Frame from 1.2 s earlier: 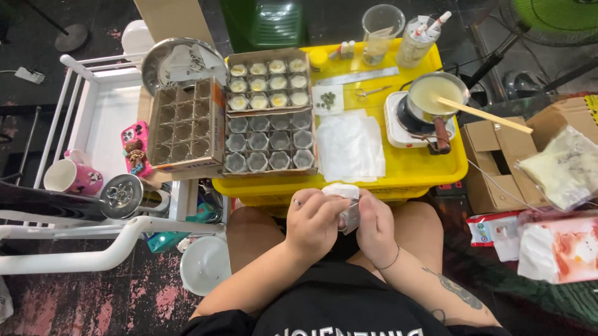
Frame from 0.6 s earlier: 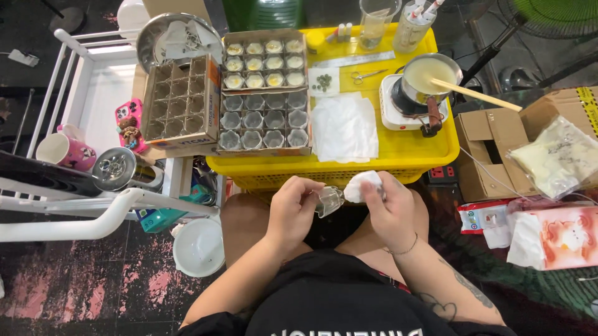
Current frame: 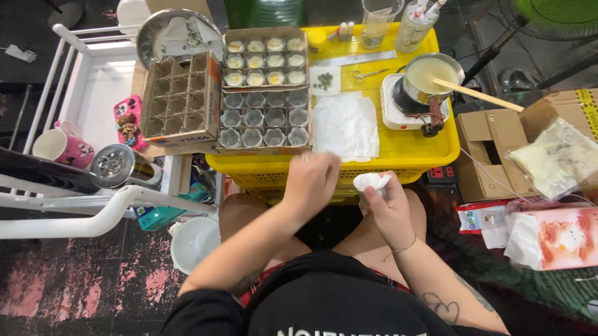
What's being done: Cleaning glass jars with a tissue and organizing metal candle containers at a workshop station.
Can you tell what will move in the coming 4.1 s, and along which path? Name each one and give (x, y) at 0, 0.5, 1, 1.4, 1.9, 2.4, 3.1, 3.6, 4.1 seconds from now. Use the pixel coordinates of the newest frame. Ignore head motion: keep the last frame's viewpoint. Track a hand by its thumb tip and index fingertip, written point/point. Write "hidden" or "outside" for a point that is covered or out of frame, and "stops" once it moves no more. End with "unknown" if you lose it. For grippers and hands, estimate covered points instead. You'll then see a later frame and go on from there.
crumpled white tissue: (370, 182) (384, 188) (373, 188) (368, 180) (380, 177) (382, 169) (335, 188) (325, 224) (333, 227)
small faceted glass jar: (370, 199) (384, 204) (376, 200) hidden hidden hidden (326, 193) (311, 223) (325, 234)
thin translucent plastic stick: (380, 13) (380, 13) (380, 13) outside (382, 10) (389, 19) (389, 19) hidden hidden
left hand: (338, 165)/(336, 165) (322, 131)/(318, 126) (333, 104)/(326, 101) (376, 3)/outside (384, 16)/outside (399, 51)/(393, 38) (325, 200)/(325, 167) (320, 234)/(320, 210) (326, 249)/(321, 226)
right hand: (368, 189)/(370, 184) (382, 193)/(380, 189) (370, 193)/(367, 187) (366, 185)/(362, 177) (376, 183)/(373, 174) (386, 172)/(379, 165) (353, 206)/(338, 193) (323, 246)/(324, 235) (340, 251)/(326, 224)

